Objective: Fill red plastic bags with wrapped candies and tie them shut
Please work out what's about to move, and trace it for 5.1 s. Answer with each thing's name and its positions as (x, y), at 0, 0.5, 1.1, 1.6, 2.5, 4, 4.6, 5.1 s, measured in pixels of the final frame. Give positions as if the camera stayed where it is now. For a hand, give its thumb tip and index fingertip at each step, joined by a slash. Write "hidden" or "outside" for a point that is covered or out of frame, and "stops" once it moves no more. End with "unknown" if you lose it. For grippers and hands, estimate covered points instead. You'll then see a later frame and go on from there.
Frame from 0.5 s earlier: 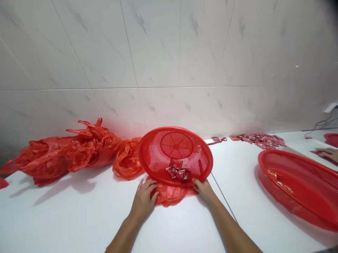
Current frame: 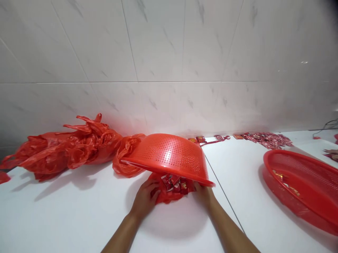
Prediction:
round red plastic basket: (185, 152) (193, 150) (232, 148) stops
red plastic bag: (169, 191) (172, 187) (174, 185) (173, 185) (176, 188) (175, 208) (176, 193) (173, 203)
bunch of wrapped candies with pink packet: (178, 175) (176, 182) (176, 182) (176, 182) (181, 183) hidden hidden hidden

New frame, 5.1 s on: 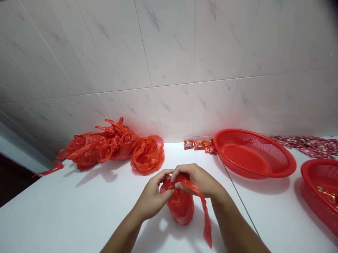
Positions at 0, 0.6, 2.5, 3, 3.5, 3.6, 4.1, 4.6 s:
bundle of nested red plastic bags: (148, 155) (148, 155) (148, 155) (148, 155) (148, 155) (148, 155) (150, 155) (160, 149)
left hand: (172, 190)/(178, 172) (171, 180)/(172, 188) unknown
right hand: (177, 190)/(172, 187) (176, 180)/(176, 184) (170, 215)/(164, 200) (185, 187)/(183, 181) (193, 204)/(192, 203) (190, 199)/(192, 201) (192, 184)/(194, 190) (192, 183)/(194, 174)

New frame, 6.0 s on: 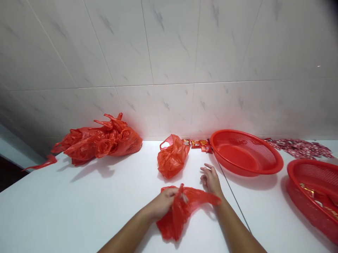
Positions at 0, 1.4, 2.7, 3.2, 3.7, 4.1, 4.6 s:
red plastic bag: (178, 209) (170, 171) (177, 177) (183, 195) (182, 202) (185, 202) (179, 191)
left hand: (184, 192)/(184, 201) (165, 175)/(160, 186) (180, 188)/(174, 175) (172, 213)/(178, 190) (169, 208)/(174, 204) (176, 201)/(175, 195) (171, 189)/(172, 174)
right hand: (203, 167)/(203, 164) (193, 176)/(190, 174) (183, 194)/(175, 190) (199, 204)/(189, 182) (189, 211)/(188, 201) (196, 222)/(180, 184) (185, 205)/(177, 174)

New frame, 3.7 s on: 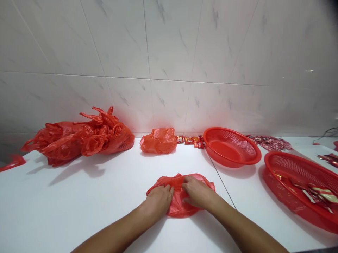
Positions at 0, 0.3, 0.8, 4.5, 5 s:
red plastic bag: (180, 195) (183, 195) (176, 185) (178, 179) (180, 183)
handful of red wrapped candies: hidden hidden hidden (294, 180) (206, 179)
left hand: (168, 202)/(172, 198) (175, 194)/(173, 190) (168, 184)/(168, 170) (168, 174)/(167, 166) (172, 182)/(169, 171)
right hand: (188, 203)/(186, 194) (193, 212)/(177, 179) (182, 198)/(173, 170) (291, 182)/(289, 180) (200, 186)/(201, 181)

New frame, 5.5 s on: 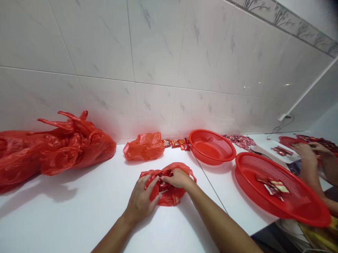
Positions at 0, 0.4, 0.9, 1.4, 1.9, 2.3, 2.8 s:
red plastic bag: (168, 185) (168, 183) (165, 182) (169, 172) (187, 196) (186, 225) (180, 220)
handful of red wrapped candies: (163, 185) (164, 183) (163, 181) (160, 172) hidden hidden hidden
small red wrapped candy: (191, 206) (176, 208) hidden hidden hidden hidden hidden
left hand: (157, 192)/(158, 177) (148, 181)/(140, 171) (146, 182)/(141, 176) (146, 154)/(141, 147) (187, 160)/(186, 162) (179, 183)/(176, 187) (183, 208)/(187, 191)
right hand: (163, 180)/(167, 176) (176, 206)/(179, 200) (178, 184)/(187, 189) (201, 149)/(202, 156) (173, 181)/(171, 169) (184, 170)/(182, 182) (184, 202)/(177, 204)

